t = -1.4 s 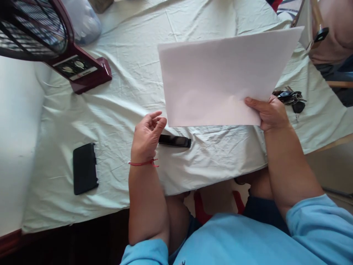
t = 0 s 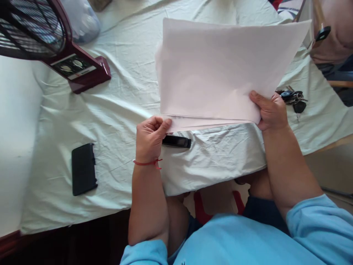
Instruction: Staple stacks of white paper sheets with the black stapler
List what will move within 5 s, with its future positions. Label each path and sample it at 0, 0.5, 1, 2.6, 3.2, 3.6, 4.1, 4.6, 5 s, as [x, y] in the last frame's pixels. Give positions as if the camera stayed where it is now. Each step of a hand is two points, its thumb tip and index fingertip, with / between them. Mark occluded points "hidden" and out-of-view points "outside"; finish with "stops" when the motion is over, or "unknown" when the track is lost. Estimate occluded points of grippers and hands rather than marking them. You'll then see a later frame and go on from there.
stack of white paper sheets: [220, 75] [215, 81] [216, 80] [214, 102] [207, 106] [214, 79] [217, 76] [219, 74] [215, 77]
left hand: [177, 117]/[165, 128] [165, 109]/[158, 124] [168, 112]/[159, 127] [159, 112]/[152, 114] [166, 118]/[155, 119] [162, 107]/[162, 120] [168, 108]/[163, 124] [168, 114]/[161, 106] [175, 121]/[166, 109]
right hand: [243, 92]/[246, 85] [239, 95]/[244, 91] [244, 94]/[249, 91] [232, 110]/[242, 100] [228, 114]/[237, 103] [238, 101]/[247, 91] [238, 100]/[247, 94] [239, 99]/[247, 90] [236, 101]/[244, 94]

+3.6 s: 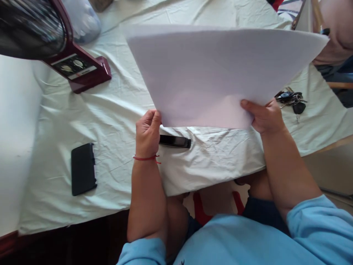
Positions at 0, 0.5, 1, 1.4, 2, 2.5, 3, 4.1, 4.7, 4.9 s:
stack of white paper sheets: [214, 79] [217, 77] [219, 75] [216, 78] [216, 83] [216, 83] [214, 83] [217, 85] [227, 93] [225, 95]
left hand: [163, 107]/[162, 120] [169, 108]/[163, 124] [169, 114]/[161, 106] [175, 122]/[167, 109] [168, 117]/[163, 112] [167, 116]/[159, 114] [168, 116]/[166, 115] [169, 113]/[165, 116] [179, 145]/[184, 137] [177, 141]/[179, 132]
right hand: [238, 102]/[247, 92] [238, 101]/[247, 95] [239, 99]/[247, 91] [236, 102]/[244, 94] [236, 103]/[243, 97] [236, 104]/[243, 97] [236, 103]/[242, 96] [237, 105]/[245, 95] [243, 108]/[249, 99] [242, 109]/[249, 101]

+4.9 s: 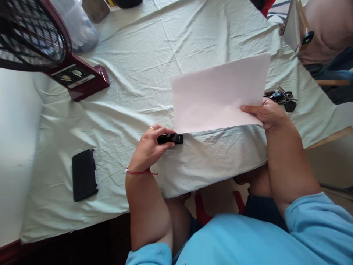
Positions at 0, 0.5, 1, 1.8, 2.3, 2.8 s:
stack of white paper sheets: [219, 97] [219, 100] [217, 105] [214, 105] [215, 90] [213, 90]
black stapler: [168, 138] [166, 136] [164, 135] [167, 136] [170, 146] [170, 146]
left hand: [174, 143]/[176, 134] [173, 140]/[173, 132] [173, 138]/[172, 132] [175, 135]/[176, 135] [166, 122]/[164, 122] [171, 125]/[165, 131]
right hand: [236, 109]/[242, 101] [237, 111]/[243, 104] [234, 112]/[241, 106] [231, 111]/[235, 105] [236, 104]/[241, 96] [232, 103]/[240, 95]

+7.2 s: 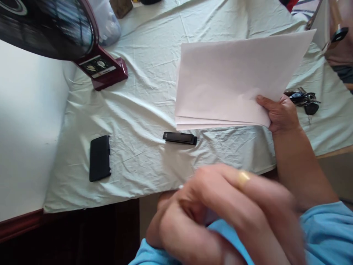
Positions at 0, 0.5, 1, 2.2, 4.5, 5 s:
stack of white paper sheets: [233, 84] [239, 65] [234, 71] [229, 83] [216, 100] [217, 101]
right hand: [252, 98]/[261, 93] [255, 93]/[268, 86] [256, 93]/[265, 91] [254, 94]/[259, 92] [246, 105]/[261, 84] [244, 104]/[255, 90]

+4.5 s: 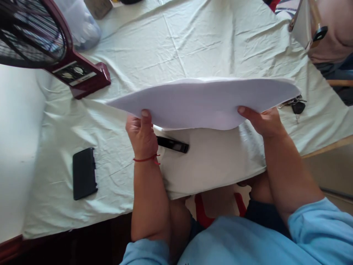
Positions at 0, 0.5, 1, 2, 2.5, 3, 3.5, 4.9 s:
stack of white paper sheets: [205, 105] [205, 106] [206, 98] [211, 93] [215, 78] [219, 95] [223, 93] [218, 102]
right hand: [234, 109]/[249, 86] [232, 108]/[243, 92] [229, 112]/[235, 101] [235, 105]/[240, 99] [241, 98]/[248, 94] [237, 108]/[242, 101] [239, 108]/[244, 101] [235, 111]/[240, 105]

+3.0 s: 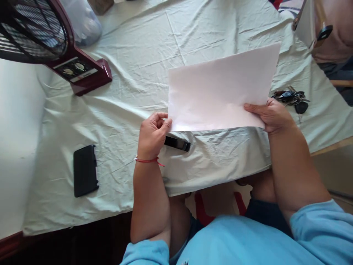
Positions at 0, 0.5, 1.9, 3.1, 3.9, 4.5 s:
stack of white paper sheets: [222, 93] [225, 92] [220, 101] [213, 93] [220, 80] [219, 79]
black stapler: [175, 143] [177, 143] [169, 139] [171, 151] stops
left hand: [175, 119]/[171, 119] [181, 150]/[182, 142] [173, 137]/[172, 138] [168, 120]/[160, 136] [164, 114]/[159, 133] [165, 114]/[160, 129]
right hand: [239, 106]/[245, 99] [242, 106]/[247, 100] [238, 110]/[243, 104] [237, 100]/[242, 94] [243, 95]/[251, 92] [243, 96]/[249, 91]

